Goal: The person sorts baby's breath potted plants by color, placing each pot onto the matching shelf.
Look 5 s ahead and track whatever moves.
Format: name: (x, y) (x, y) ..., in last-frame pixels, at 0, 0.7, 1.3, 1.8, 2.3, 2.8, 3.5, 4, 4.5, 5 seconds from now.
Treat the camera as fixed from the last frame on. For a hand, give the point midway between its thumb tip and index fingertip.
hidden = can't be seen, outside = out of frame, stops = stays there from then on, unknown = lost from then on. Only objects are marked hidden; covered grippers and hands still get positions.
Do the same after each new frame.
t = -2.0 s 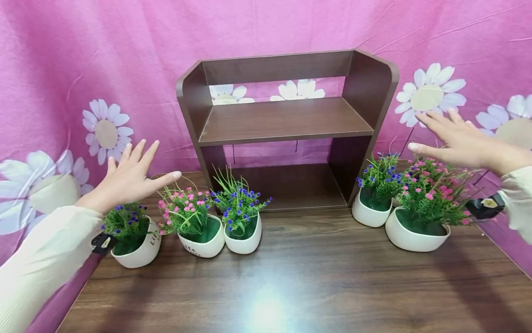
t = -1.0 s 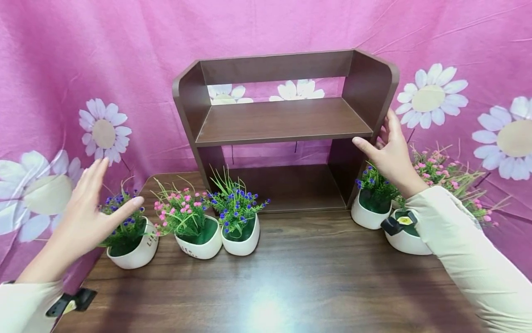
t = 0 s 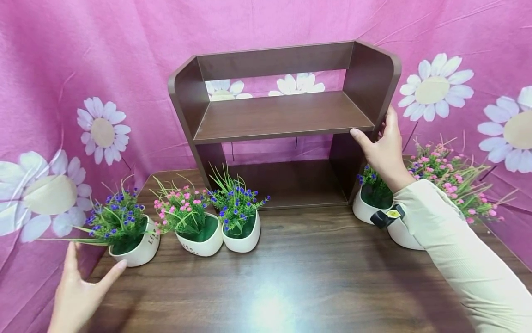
purple baby's breath in white pot: (129, 232) (128, 232) (127, 232) (115, 231) (92, 209) (98, 176) (153, 115) (198, 80) (219, 80) (226, 87)
left hand: (95, 252) (128, 246) (129, 248) (122, 248) (109, 226) (119, 194) (175, 141) (211, 99) (226, 89) (230, 95)

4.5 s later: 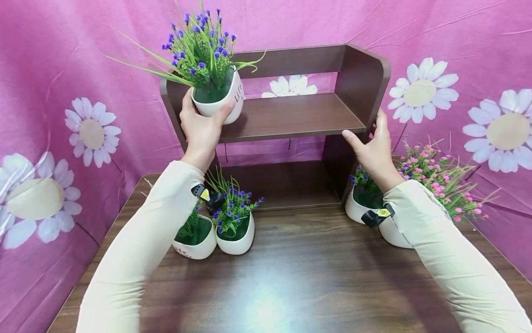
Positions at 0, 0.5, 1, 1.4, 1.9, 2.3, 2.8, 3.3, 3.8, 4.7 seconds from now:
purple baby's breath in white pot: (213, 81) (220, 88) stops
left hand: (219, 90) (223, 96) (220, 102) (221, 101) (210, 103) (204, 111) (204, 133) (201, 157) (197, 184) (216, 233)

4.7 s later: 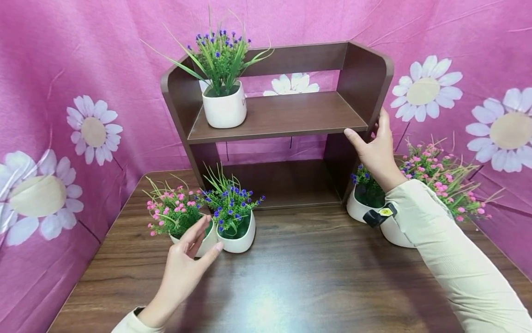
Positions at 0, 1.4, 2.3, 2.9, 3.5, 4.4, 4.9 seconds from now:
purple baby's breath in white pot: (234, 217) (244, 214) (245, 213) (245, 213) (247, 219) (283, 195) (287, 127)
left hand: (217, 232) (240, 238) (246, 227) (247, 227) (251, 235) (285, 209) (292, 144)

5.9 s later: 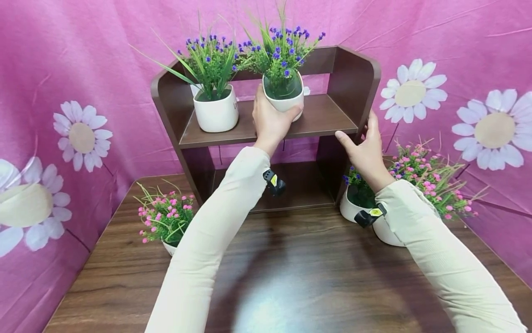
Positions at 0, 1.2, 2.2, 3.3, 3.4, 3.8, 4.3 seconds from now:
left hand: (287, 90) (285, 94) (281, 92) (259, 125) (251, 134) (209, 164) (136, 189)

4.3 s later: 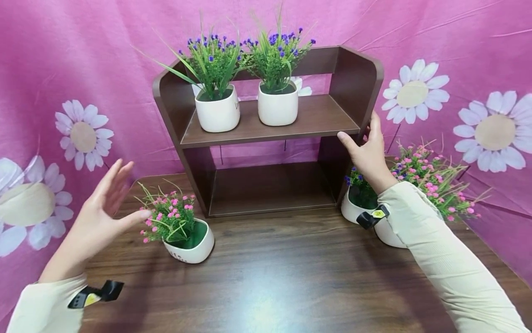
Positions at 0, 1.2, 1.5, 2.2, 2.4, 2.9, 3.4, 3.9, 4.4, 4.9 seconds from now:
pink baby's breath in white pot: (180, 228) (181, 228) (181, 228) (180, 231) (180, 231) (198, 235) (237, 212) (238, 190) (234, 180) (230, 178)
left hand: (137, 189) (177, 238) (179, 238) (177, 242) (178, 243) (198, 249) (236, 225) (240, 201) (238, 188) (233, 185)

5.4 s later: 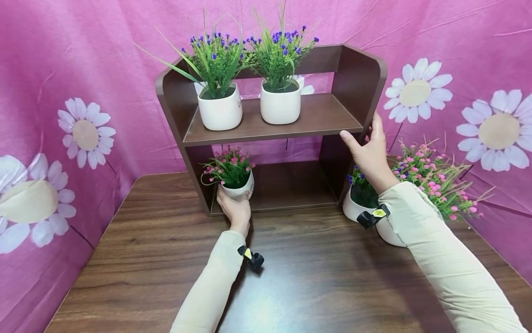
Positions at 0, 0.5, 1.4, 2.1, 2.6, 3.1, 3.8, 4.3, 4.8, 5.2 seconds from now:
left hand: (237, 187) (237, 186) (236, 186) (226, 203) (187, 179) (180, 123) (191, 123) stops
right hand: (362, 116) (362, 116) (362, 116) (362, 116) (362, 116) (362, 117) (363, 115) (416, 107) (508, 141) (503, 191)

